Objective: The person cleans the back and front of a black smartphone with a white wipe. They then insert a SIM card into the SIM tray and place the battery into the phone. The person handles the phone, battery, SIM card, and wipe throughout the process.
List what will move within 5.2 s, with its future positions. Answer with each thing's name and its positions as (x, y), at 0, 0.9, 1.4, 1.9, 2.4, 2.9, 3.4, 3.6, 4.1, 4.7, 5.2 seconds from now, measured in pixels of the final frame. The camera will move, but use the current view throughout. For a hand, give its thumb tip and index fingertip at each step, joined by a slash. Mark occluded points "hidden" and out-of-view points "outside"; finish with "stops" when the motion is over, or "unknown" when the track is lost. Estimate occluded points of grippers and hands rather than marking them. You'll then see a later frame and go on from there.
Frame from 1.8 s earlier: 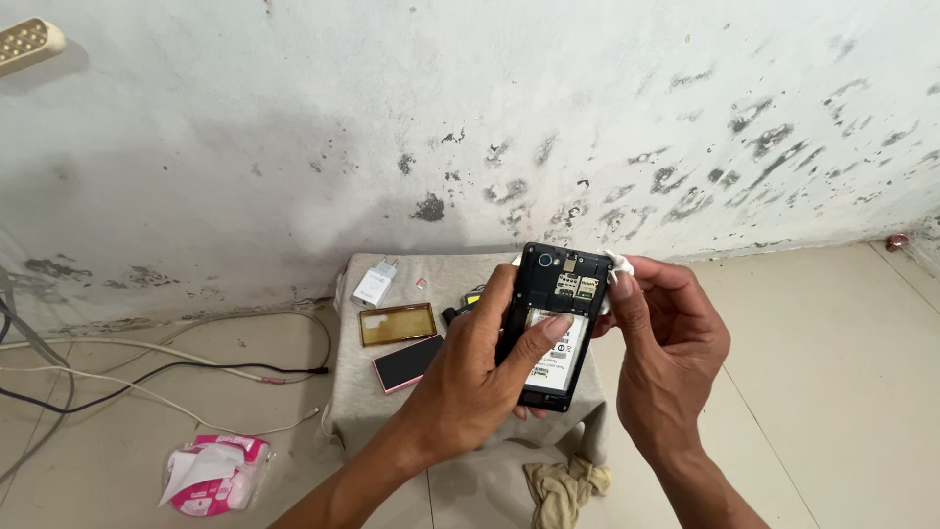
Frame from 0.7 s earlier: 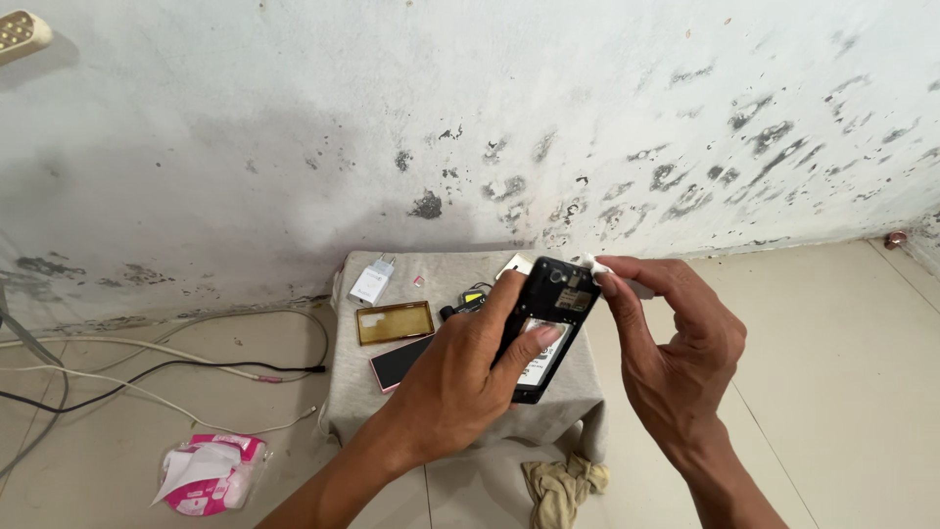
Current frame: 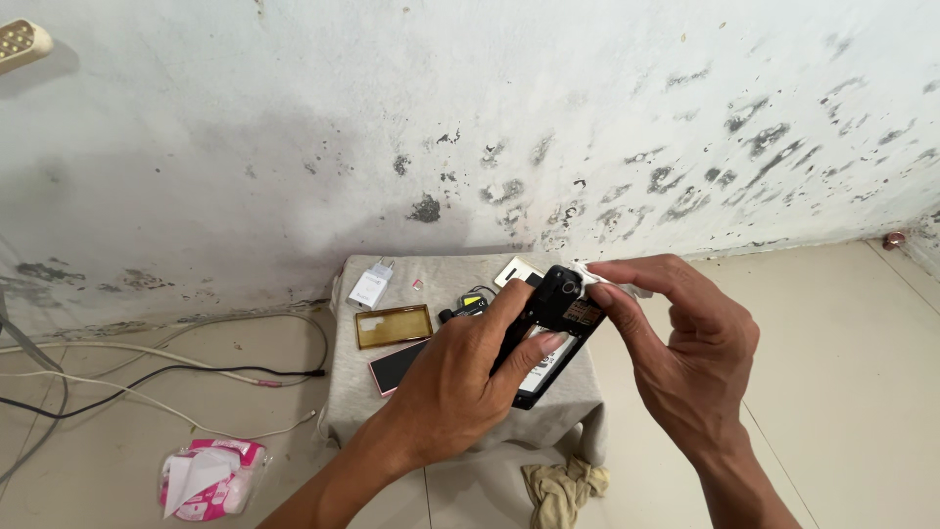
black smartphone: (546, 335) (499, 287) (523, 310) (502, 321) (513, 321) (505, 320) (515, 329) (514, 330) (513, 330) (511, 337) (508, 341)
white wipe: (596, 279) (611, 266) (585, 269) (521, 295) (535, 294) (532, 291) (527, 303) (526, 305) (528, 305) (522, 311) (516, 316)
left hand: (557, 332)/(535, 313) (492, 293)/(488, 312) (524, 307)/(533, 301) (535, 324)/(544, 315) (533, 323)/(538, 319) (522, 321)/(520, 332) (536, 328)/(538, 321) (534, 331)/(535, 327) (524, 329)/(526, 331) (521, 336)/(518, 335) (518, 338)/(519, 341)
right hand: (595, 288)/(599, 266) (606, 276)/(609, 253) (589, 282)/(593, 263) (536, 318)/(532, 288) (547, 312)/(544, 283) (545, 312)/(540, 280) (540, 322)/(536, 292) (538, 322)/(534, 292) (539, 322)/(538, 292) (528, 325)/(526, 296) (520, 330)/(515, 298)

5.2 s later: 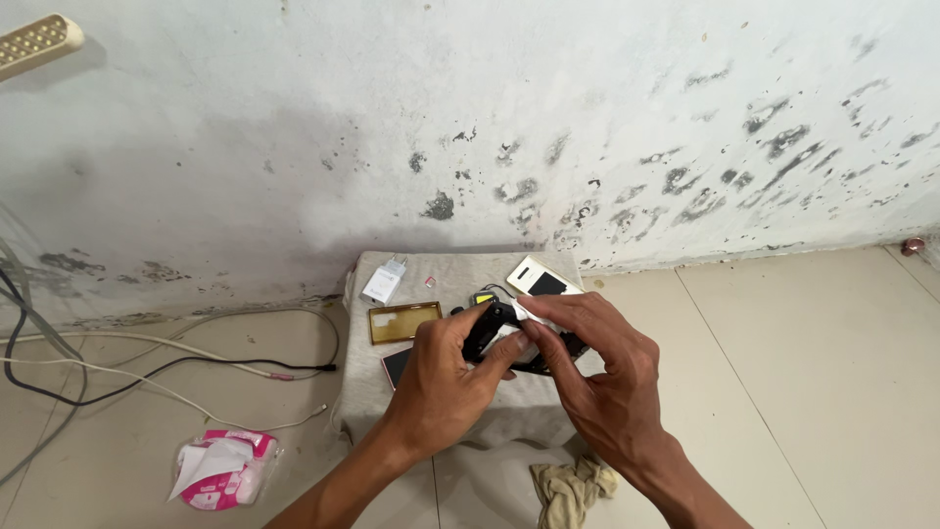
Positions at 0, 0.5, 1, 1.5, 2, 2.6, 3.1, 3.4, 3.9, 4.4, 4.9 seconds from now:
black smartphone: (517, 336) (509, 312) (511, 322) (508, 299) (519, 311) (494, 312) (482, 314) (478, 324) (494, 331) (544, 317) (597, 319)
white wipe: (526, 312) (550, 290) (526, 297) (582, 274) (569, 275) (532, 275) (523, 272) (530, 274) (518, 286) (568, 285) (651, 266)
left hand: (527, 334)/(528, 337) (516, 308)/(522, 312) (545, 325)/(550, 301) (505, 297)/(510, 293) (525, 300)/(541, 295) (501, 291)/(524, 304) (490, 288)/(520, 308) (463, 310)/(496, 299) (477, 319)/(515, 297) (492, 297)/(551, 285) (529, 312)/(596, 273)
right hand: (530, 326)/(525, 294) (555, 309)/(550, 282) (541, 314)/(536, 281) (592, 291)/(589, 263) (579, 295)/(576, 268) (537, 294)/(533, 273) (517, 281)/(515, 258) (538, 293)/(529, 269) (514, 329)/(518, 307) (552, 318)/(561, 291) (641, 303)/(654, 268)

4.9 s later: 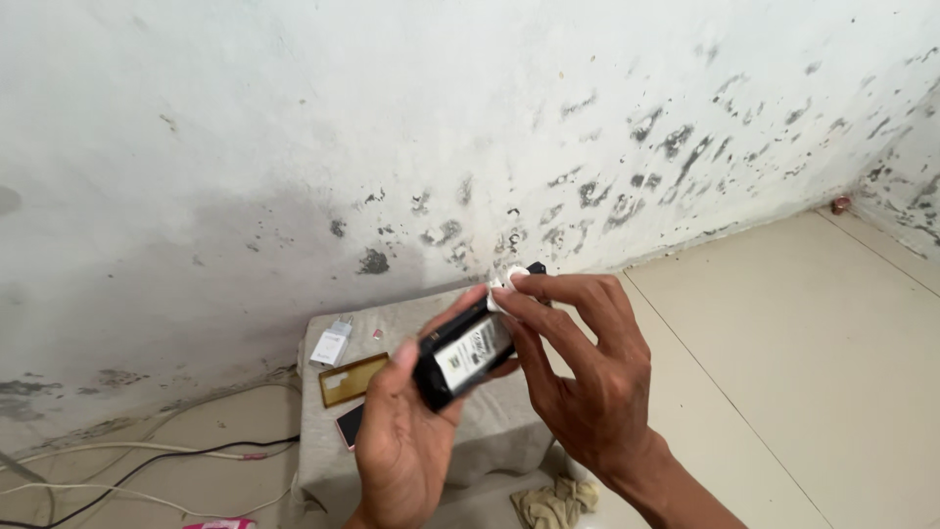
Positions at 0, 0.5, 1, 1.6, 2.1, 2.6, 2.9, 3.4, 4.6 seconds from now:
black smartphone: (477, 341) (531, 309) (517, 247) (314, 235) (274, 253) (300, 232) (312, 214) (305, 203) (341, 196)
white wipe: (507, 285) (542, 253) (540, 203) (288, 220) (256, 236) (262, 218) (297, 198) (376, 194) (354, 197)
left hand: (405, 348)/(477, 299) (464, 287)/(530, 255) (441, 228)/(527, 168) (231, 262)/(301, 184) (195, 264)/(263, 219) (233, 261)/(321, 213) (245, 250)/(310, 173) (271, 241)/(287, 160) (310, 237)/(321, 155)
right hand: (513, 318)/(501, 288) (548, 292)/(539, 263) (557, 244)/(536, 207) (311, 239)/(268, 198) (272, 239)/(244, 215) (290, 230)/(254, 205) (311, 202)/(292, 189) (379, 197)/(374, 181) (355, 205)/(354, 190)

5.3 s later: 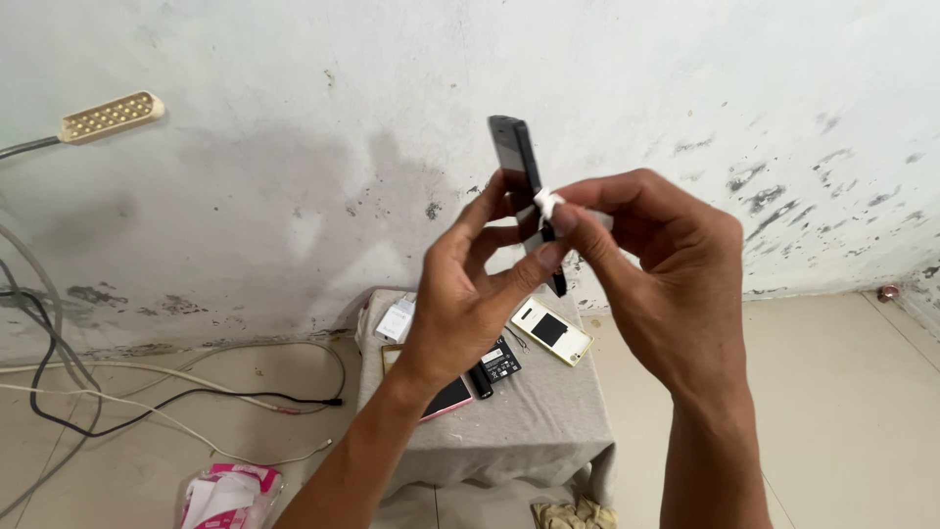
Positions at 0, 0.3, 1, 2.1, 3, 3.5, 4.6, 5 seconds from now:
black smartphone: (526, 203) (543, 215) (548, 225) (519, 276) (497, 261) (388, 194) (450, 226) (458, 225)
white wipe: (552, 206) (591, 176) (617, 163) (557, 170) (512, 157) (380, 255) (427, 237) (442, 238)
left hand: (557, 253)/(527, 164) (574, 274)/(532, 183) (576, 289)/(528, 196) (455, 215)/(562, 239) (418, 205)/(535, 212) (281, 145)/(392, 87) (396, 203)/(479, 174) (403, 201)/(481, 173)
right hand: (562, 218)/(561, 202) (590, 185)/(594, 164) (620, 168)/(624, 153) (558, 205)/(552, 186) (530, 202)/(525, 183) (407, 301)/(386, 278) (456, 270)/(439, 250) (466, 267)/(452, 250)

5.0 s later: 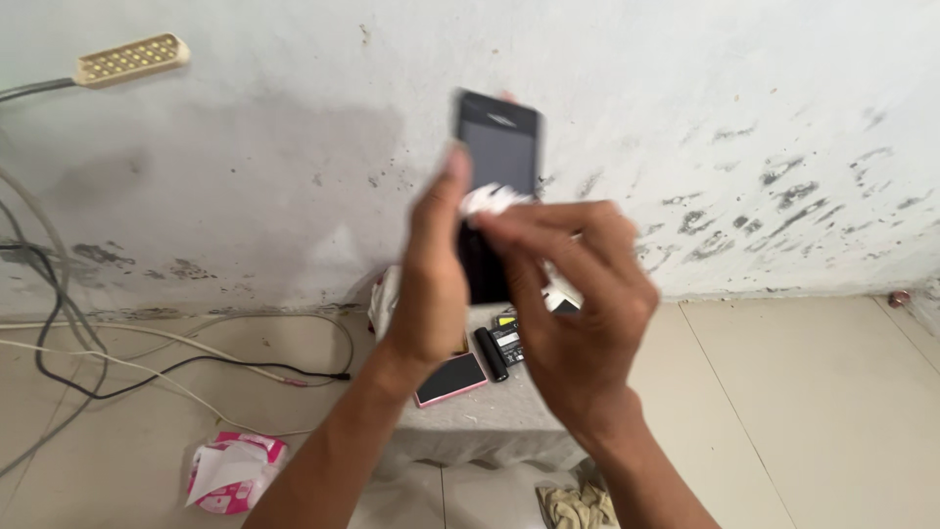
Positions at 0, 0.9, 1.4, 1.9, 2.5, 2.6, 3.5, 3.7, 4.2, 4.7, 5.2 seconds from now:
black smartphone: (495, 191) (476, 190) (499, 191) (435, 219) (441, 226) (433, 223) (475, 209) (487, 204) (504, 209) (514, 221) (556, 233)
white wipe: (491, 201) (573, 328) (567, 331) (561, 334) stops
small white and red SIM card: hidden hidden hidden hidden hidden hidden hidden (542, 209) (544, 200) (548, 192) (579, 191)
left hand: (441, 160)/(520, 135) (416, 149)/(509, 165) (442, 157)/(528, 168) (384, 177)/(463, 194) (385, 179)/(465, 187) (380, 179)/(460, 172) (475, 191)/(465, 170) (482, 187)/(467, 162) (498, 192)/(490, 167) (510, 209)/(498, 176) (556, 225)/(540, 192)
right hand: (499, 237)/(489, 217) (570, 336)/(566, 326) (547, 358)/(541, 352) (514, 313)/(515, 303) (467, 297)/(469, 281) (462, 295)/(464, 271) (502, 259)/(497, 252) (552, 217)/(553, 208) (557, 207)/(564, 190) (556, 202)/(565, 176) (582, 210)/(593, 175)

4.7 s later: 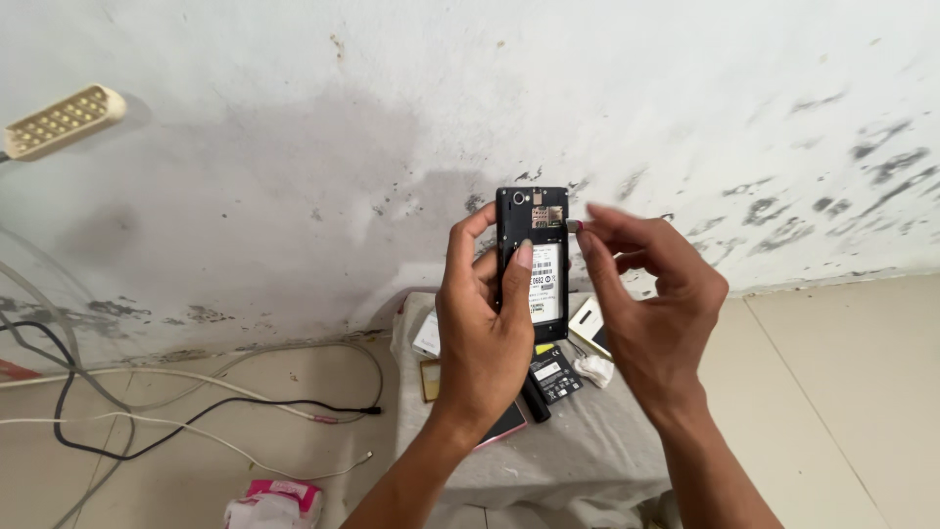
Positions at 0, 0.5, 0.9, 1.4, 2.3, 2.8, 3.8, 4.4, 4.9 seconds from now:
black smartphone: (535, 264) (588, 291) (587, 309) (612, 301) (624, 307) (627, 314) (636, 326) (633, 330) (626, 333)
small white and red SIM card: (574, 226) (616, 241) (603, 259) (620, 248) (631, 266) (637, 278) (647, 292) stops
left hand: (528, 252)/(510, 209) (587, 284)/(564, 237) (574, 272)/(565, 249) (601, 253)/(591, 240) (620, 276)/(604, 241) (630, 297)/(607, 243) (639, 306)/(616, 248) (640, 310)/(615, 248) (629, 307)/(611, 254)
right hand: (585, 237)/(594, 205) (621, 261)/(635, 224) (609, 276)/(631, 256) (626, 283)/(653, 255) (644, 274)/(638, 259) (649, 287)/(642, 254) (661, 301)/(650, 272) (659, 304)/(645, 279) (654, 304)/(643, 288)

